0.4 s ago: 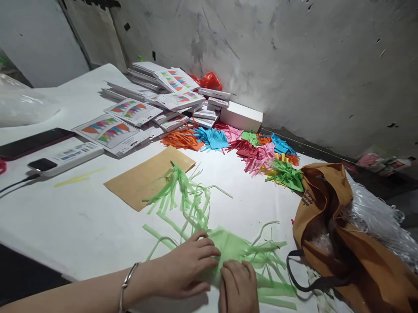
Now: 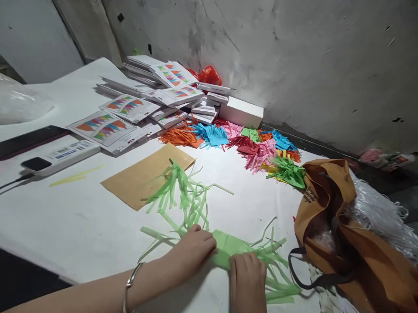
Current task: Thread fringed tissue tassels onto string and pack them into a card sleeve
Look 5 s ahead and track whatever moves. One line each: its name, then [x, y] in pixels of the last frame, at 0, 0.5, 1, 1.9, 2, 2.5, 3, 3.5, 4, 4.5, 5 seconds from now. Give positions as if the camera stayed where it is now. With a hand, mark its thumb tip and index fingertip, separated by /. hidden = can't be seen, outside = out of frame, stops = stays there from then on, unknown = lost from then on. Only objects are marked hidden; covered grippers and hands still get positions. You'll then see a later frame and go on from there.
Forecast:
light green fringed tissue sheet: [225, 249] [228, 247] [225, 245] [223, 248] [220, 246] [217, 255] [221, 257] [217, 252] [218, 264] [221, 262] [218, 265]
left hand: [212, 247]/[209, 256] [211, 232]/[213, 238] [220, 248]/[220, 236] [210, 234]/[211, 242] [210, 235]/[212, 240] [210, 248]/[209, 257] [210, 247]/[207, 253] [211, 243]/[212, 250] [213, 259]/[207, 264] [209, 251]/[210, 257] [208, 253]/[209, 261]
right hand: [235, 260]/[229, 267] [240, 245]/[243, 240] [232, 257]/[223, 255] [235, 244]/[232, 246] [229, 250]/[223, 255] [231, 260]/[224, 263] [236, 263]/[231, 267] [227, 257]/[218, 259] [229, 269]/[223, 273] [234, 261]/[230, 267] [232, 272]/[226, 279]

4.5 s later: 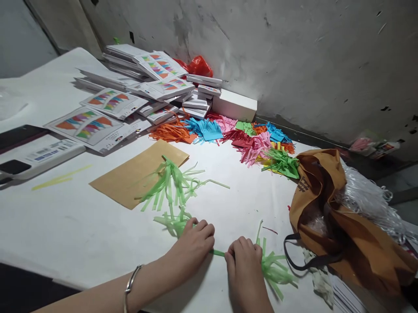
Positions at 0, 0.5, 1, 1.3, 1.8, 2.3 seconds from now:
light green fringed tissue sheet: [219, 253] [216, 256] [218, 256] [218, 255] [220, 256] [232, 272]
left hand: [207, 243]/[208, 249] [206, 245]/[207, 253] [208, 243]/[207, 250] [206, 241]/[206, 247] [212, 250]/[206, 258] [237, 289]/[229, 282]
right hand: [232, 252]/[228, 257] [230, 261]/[225, 268] [233, 256]/[227, 263] [235, 254]/[228, 262] [229, 263]/[219, 262] [245, 272]/[237, 267]

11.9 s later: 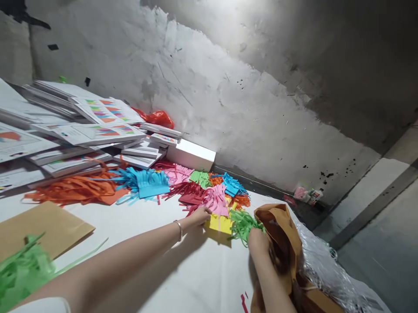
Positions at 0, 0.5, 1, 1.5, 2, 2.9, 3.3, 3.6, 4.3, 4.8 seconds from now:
yellow fringed tissue sheet: hidden hidden hidden hidden hidden hidden hidden [225, 231] [237, 271] [233, 311]
stack of yellow fringed tissue: [220, 226] [221, 223] [219, 226] [218, 226] [218, 226] [222, 227] [224, 225] [218, 218] [213, 185] [228, 220]
right hand: [243, 231]/[246, 228] [212, 230]/[213, 231] [219, 230]/[218, 222] [212, 235]/[213, 238] [218, 229]/[220, 234] [221, 228]/[223, 232] [221, 227]/[223, 230] [230, 236]/[233, 240] [261, 306]/[261, 301] [254, 310]/outside

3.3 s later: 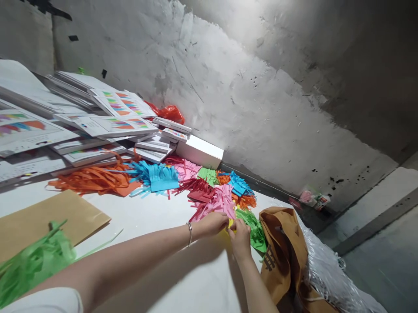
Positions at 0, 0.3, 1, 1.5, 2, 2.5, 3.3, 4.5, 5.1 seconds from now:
yellow fringed tissue sheet: hidden [233, 231] [245, 272] outside outside hidden hidden outside outside
stack of yellow fringed tissue: [231, 224] [225, 216] [221, 184] [236, 221] stops
left hand: [230, 225]/[230, 224] [229, 208]/[228, 205] [236, 159]/[235, 159] [255, 296]/[256, 273] outside unknown
right hand: [228, 226]/[231, 230] [237, 236]/[241, 241] [269, 310]/[269, 305] outside outside unknown

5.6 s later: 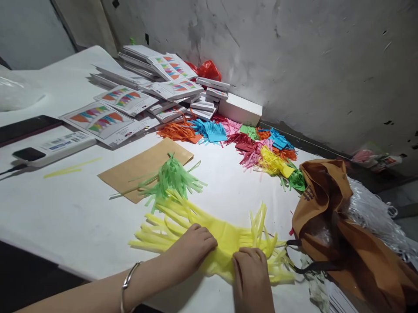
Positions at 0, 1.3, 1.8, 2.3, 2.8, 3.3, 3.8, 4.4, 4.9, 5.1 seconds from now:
yellow fringed tissue sheet: [222, 243] [221, 241] [219, 239] [217, 238] [220, 238] [220, 238] [215, 236] [221, 239] stops
left hand: [207, 247]/[214, 253] [214, 237]/[211, 244] [211, 223]/[208, 230] [212, 226]/[212, 224] [211, 229]/[208, 235] [211, 225]/[210, 228] [214, 229]/[211, 235] [212, 229]/[211, 232] [214, 235]/[210, 241] [217, 235]/[211, 242]
right hand: [237, 259]/[231, 259] [232, 246]/[224, 252] [233, 228]/[232, 239] [227, 238]/[222, 244] [233, 240]/[227, 245] [234, 233]/[229, 234] [221, 236]/[217, 244] [235, 238]/[229, 242] [234, 234]/[232, 240] [232, 235]/[228, 237]

